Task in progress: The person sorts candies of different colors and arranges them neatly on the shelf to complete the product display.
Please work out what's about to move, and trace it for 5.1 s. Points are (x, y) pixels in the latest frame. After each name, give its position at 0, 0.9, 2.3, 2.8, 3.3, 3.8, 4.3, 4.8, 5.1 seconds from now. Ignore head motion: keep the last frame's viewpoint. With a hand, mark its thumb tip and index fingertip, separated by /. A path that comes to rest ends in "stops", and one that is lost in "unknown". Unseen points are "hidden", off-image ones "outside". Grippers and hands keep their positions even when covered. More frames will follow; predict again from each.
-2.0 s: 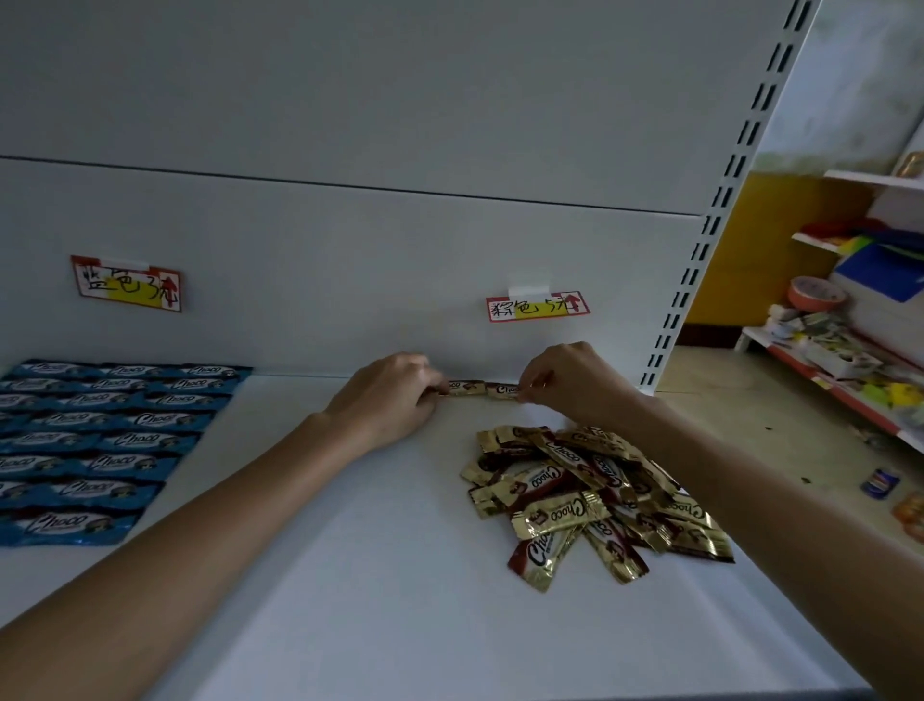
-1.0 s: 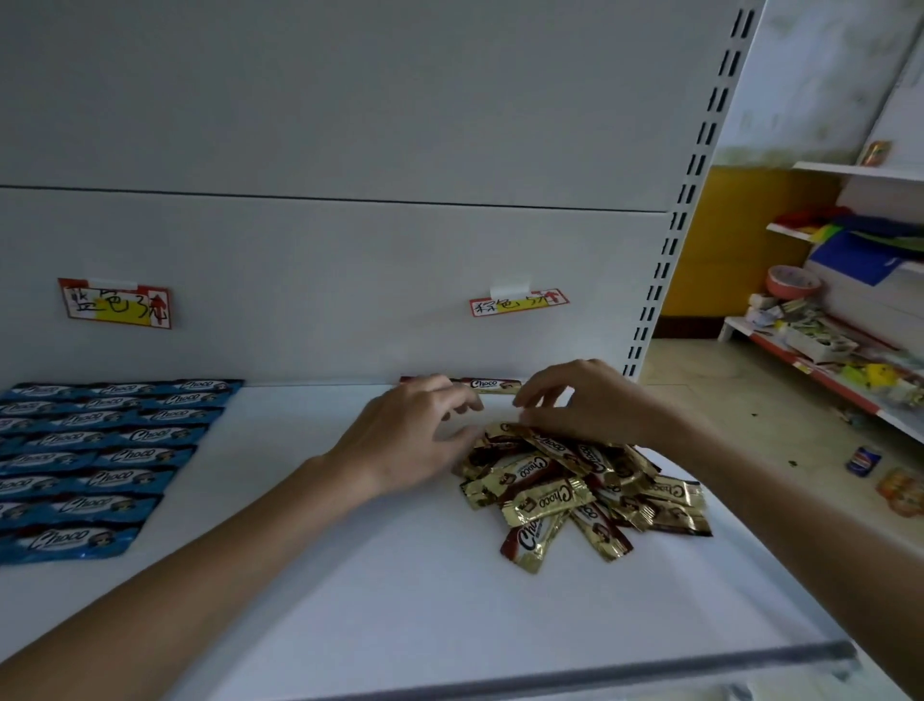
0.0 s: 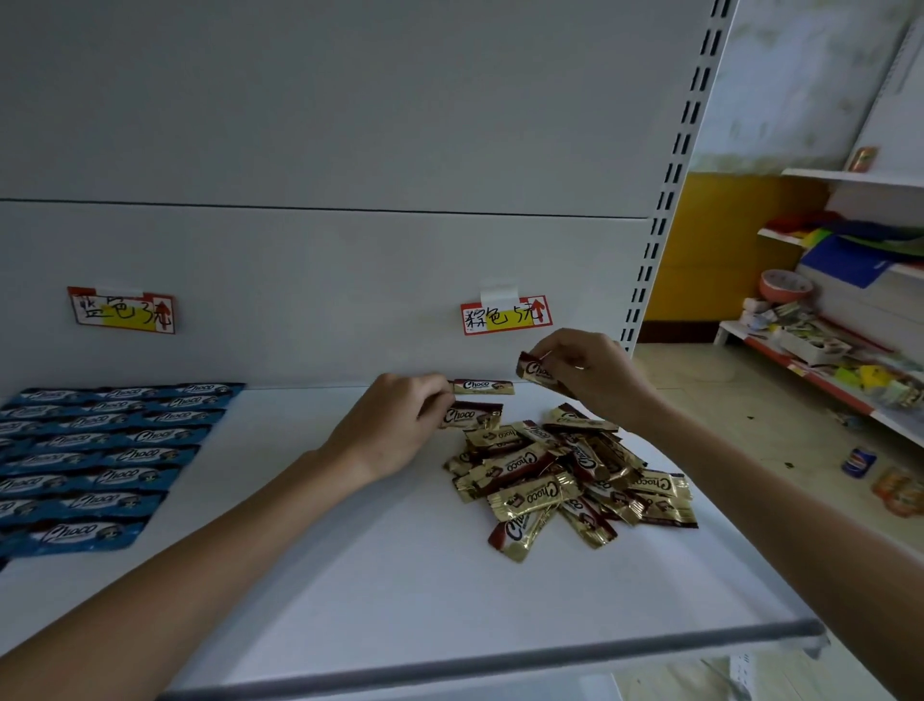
gold and brown Choco candy: (469, 415) (429, 406) (432, 397) (438, 400) (428, 400) (416, 400) stops
gold and brown Choco candy: (543, 374) (534, 391) (533, 382) (515, 382) (522, 380) (536, 382) stops
pile of gold and brown candies: (560, 480) (560, 480) (560, 480) (560, 480) (560, 480) (560, 480) (530, 510) (490, 515) (370, 522)
left hand: (448, 393)/(447, 413) (413, 409)/(429, 399) (435, 407)/(441, 390) (449, 416)/(453, 392) (470, 408)/(470, 382) (495, 447)/(502, 428) (470, 462)/(481, 447) (485, 500)/(474, 426) (351, 468)/(374, 425)
right hand: (551, 358)/(530, 354) (551, 389)/(541, 389) (529, 381)/(507, 376) (521, 391)/(495, 381) (536, 382)/(516, 377) (561, 436)/(544, 426) (542, 448)/(527, 442) (497, 479)/(485, 427) (376, 472)/(372, 444)

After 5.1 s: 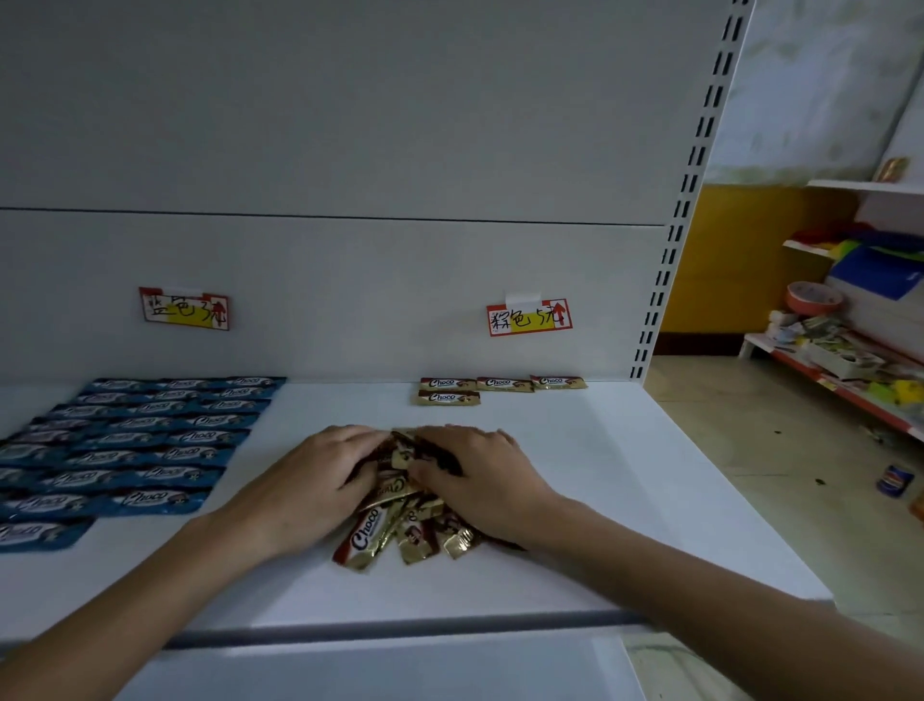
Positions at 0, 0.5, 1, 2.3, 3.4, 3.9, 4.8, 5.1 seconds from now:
gold and brown Choco candy: hidden (442, 394) (526, 414) (524, 425) (520, 392) (503, 392) stops
gold and brown Choco candy: hidden (497, 395) (592, 416) (600, 412) (569, 388) (568, 388) hidden hidden
gold and brown Choco candy: hidden hidden hidden hidden hidden hidden (444, 459) (449, 415)
gold and brown Choco candy: hidden hidden hidden hidden hidden hidden (510, 421) (534, 432)
pile of gold and brown candies: (404, 499) (420, 513) stops
left hand: (386, 450)/(407, 414) (442, 378)/(453, 374) (531, 414)/(532, 396) (519, 411)/(537, 414) (530, 413)/(518, 388) (476, 380)/(481, 384) (432, 420)/(441, 422) (426, 380)/(433, 387)
right hand: (409, 454)/(405, 431) (511, 381)/(500, 383) (585, 432)/(578, 423) (594, 423)/(584, 421) (571, 388)/(560, 392) (562, 387)/(548, 384) (519, 414)/(505, 405) (543, 412)/(522, 417)

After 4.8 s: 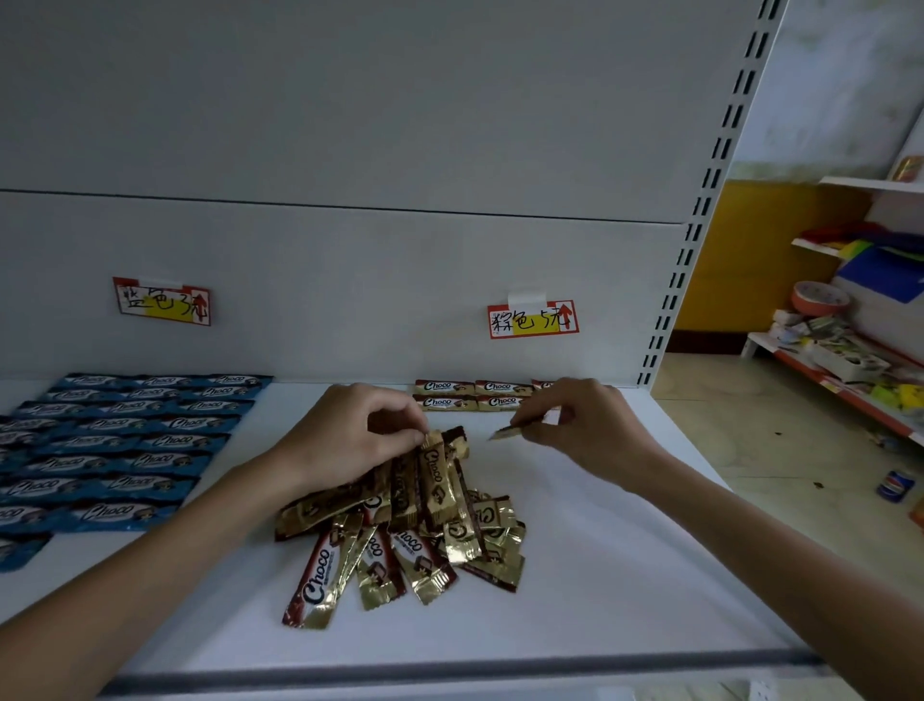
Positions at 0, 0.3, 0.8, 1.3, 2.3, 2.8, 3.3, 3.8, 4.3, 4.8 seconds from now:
gold and brown Choco candy: (437, 474) (444, 427) (477, 449) (467, 440) (455, 417) (446, 421) stops
gold and brown Choco candy: (510, 431) (535, 444) (556, 454) (528, 441) (500, 418) (521, 419) stops
gold and brown Choco candy: hidden hidden hidden hidden hidden (398, 489) (407, 444) (496, 442) (495, 461) (492, 466)
gold and brown Choco candy: hidden hidden hidden hidden hidden (423, 470) (497, 442) (580, 436) (601, 446) (595, 436)
left hand: (426, 431)/(435, 434) (420, 388)/(428, 396) (429, 411)/(453, 416) (448, 441)/(463, 437) (442, 417)/(452, 409) (415, 490)/(420, 447) (407, 431)/(401, 423) (488, 430)/(493, 425) (481, 461)/(484, 462) (518, 462)/(510, 453)
right hand: (520, 425)/(505, 415) (546, 424)/(524, 429) (562, 415)/(530, 388) (539, 443)/(530, 436) (511, 417)/(502, 414) (425, 464)/(412, 439) (490, 434)/(484, 431) (572, 430)/(563, 431) (591, 451)/(584, 449) (590, 440)/(580, 436)

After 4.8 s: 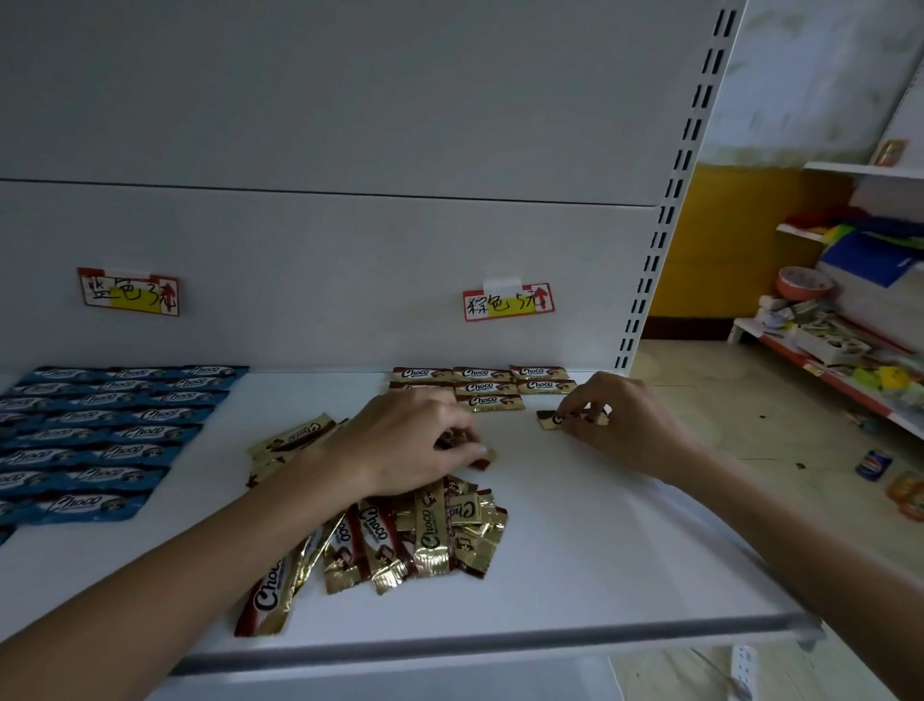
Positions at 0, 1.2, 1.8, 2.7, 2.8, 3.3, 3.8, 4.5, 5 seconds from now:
gold and brown Choco candy: (465, 449) (420, 421) (403, 425) stops
gold and brown Choco candy: (569, 419) (551, 400) stops
gold and brown Choco candy: hidden hidden hidden (312, 422) (371, 409) (523, 476) (512, 469) (516, 422) (510, 419)
gold and brown Choco candy: hidden hidden hidden (413, 414) (459, 410) (594, 473) (592, 443) (581, 423) (563, 419)
pile of gold and brown candies: (378, 530) (378, 530) (324, 513) (293, 486) stops
left hand: (490, 445)/(484, 438) (410, 413)/(421, 409) (342, 533)/(341, 414) (359, 426)/(366, 386) (402, 406)/(407, 371) (510, 451)/(532, 462) (494, 468)/(517, 461) (524, 459)/(522, 412) (516, 456)/(511, 408)
right hand: (565, 423)/(555, 419) (547, 397)/(539, 393) (360, 523)/(378, 441) (422, 425)/(405, 425) (478, 417)/(461, 402) (660, 450)/(604, 447) (609, 446)/(598, 443) (591, 423)/(584, 425) (575, 415)/(564, 416)

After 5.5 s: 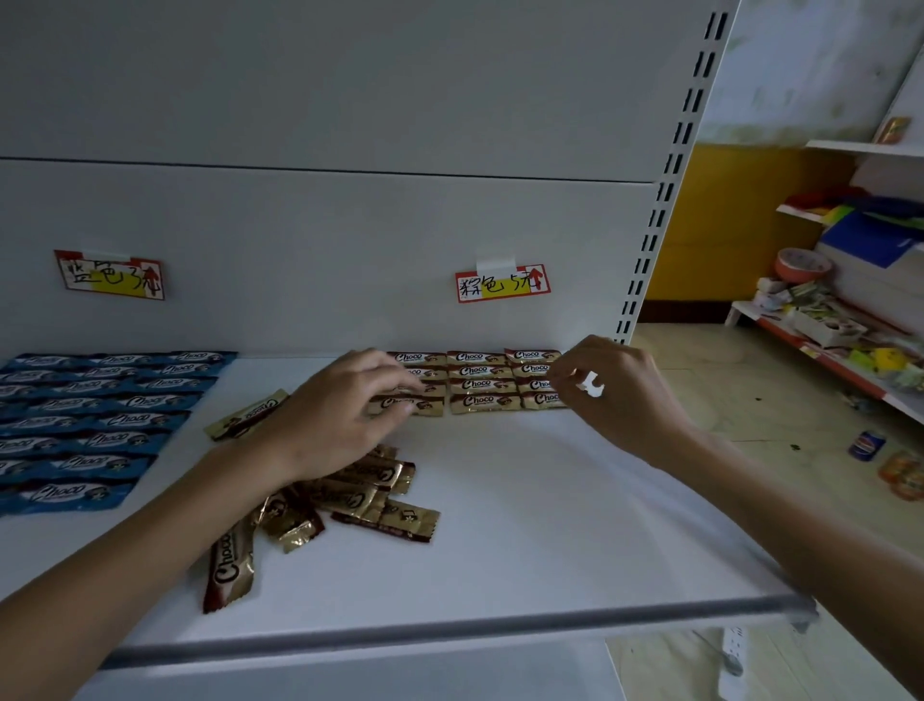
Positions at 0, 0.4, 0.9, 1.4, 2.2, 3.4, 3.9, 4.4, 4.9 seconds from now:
gold and brown Choco candy: hidden (366, 471) (383, 441) (416, 457) (416, 441) (421, 424) (412, 422) stops
gold and brown Choco candy: (390, 516) (390, 516) (390, 516) (437, 494) (500, 439) (476, 421) (484, 429) stops
gold and brown Choco candy: hidden hidden hidden hidden hidden hidden (297, 472) (319, 456) (409, 488)
gold and brown Choco candy: hidden hidden hidden hidden hidden hidden (334, 459) (390, 454) (493, 484)
left hand: (425, 405)/(432, 386) (365, 477)/(384, 452) (351, 450)/(356, 441) (396, 451)/(408, 442) (414, 446)/(433, 424) (410, 423)/(425, 410) (315, 484)/(343, 456) (338, 466)/(335, 458) (400, 493)/(415, 470)
right hand: (556, 379)/(547, 379) (379, 484)/(383, 458) (422, 445)/(416, 439) (452, 506)/(445, 492) (501, 446)/(494, 437) (489, 418)/(477, 413) (369, 451)/(354, 433) (425, 435)/(399, 429) (509, 476)/(495, 459)

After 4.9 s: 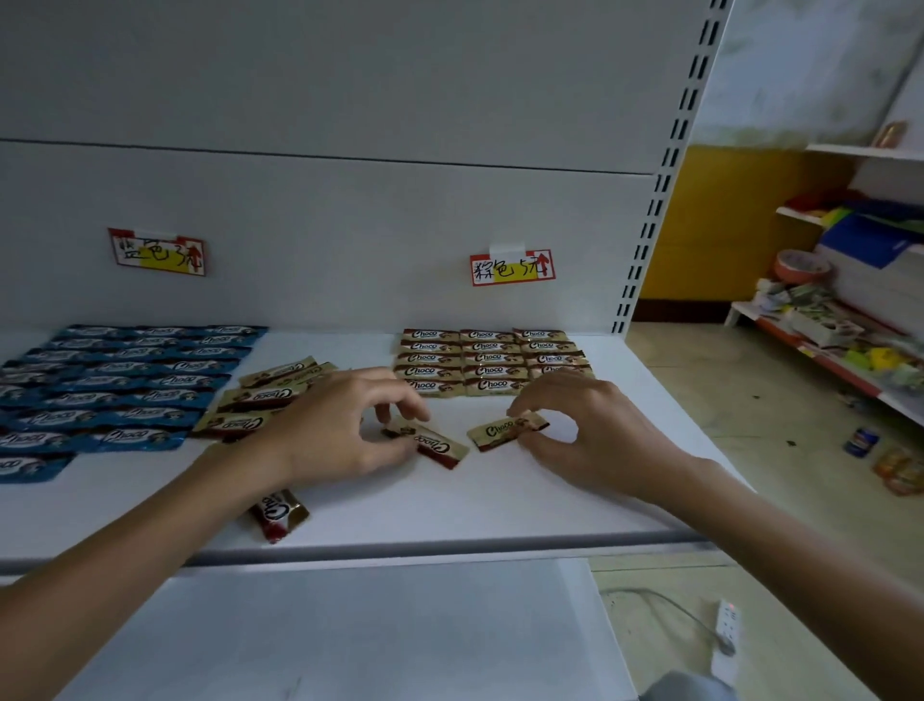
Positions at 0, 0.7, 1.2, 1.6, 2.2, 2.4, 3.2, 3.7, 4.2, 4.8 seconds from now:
gold and brown Choco candy: (429, 442) (423, 443) (431, 425) (438, 408) (439, 399) (417, 402) stops
gold and brown Choco candy: (507, 429) (522, 427) (571, 408) (571, 389) stops
gold and brown Choco candy: hidden hidden hidden hidden hidden hidden (203, 458) (323, 379) (508, 422) (532, 416)
gold and brown Choco candy: hidden hidden hidden hidden hidden hidden (308, 406) (417, 370) (585, 432) (606, 412)
left hand: (424, 442)/(437, 422) (461, 461)/(431, 444) (437, 444)/(441, 425) (434, 412)/(440, 406) (436, 408)/(434, 402) (398, 378)/(402, 382) (227, 475)/(246, 444) (307, 360)/(335, 341) (499, 407)/(492, 400) (536, 408)/(537, 401)
right hand: (520, 430)/(507, 415) (530, 431)/(524, 427) (575, 412)/(564, 410) (572, 395)/(563, 393) (567, 391)/(557, 389) (563, 367)/(553, 365) (322, 390)/(302, 387) (424, 346)/(392, 337) (573, 423)/(556, 414) (604, 414)/(585, 412)

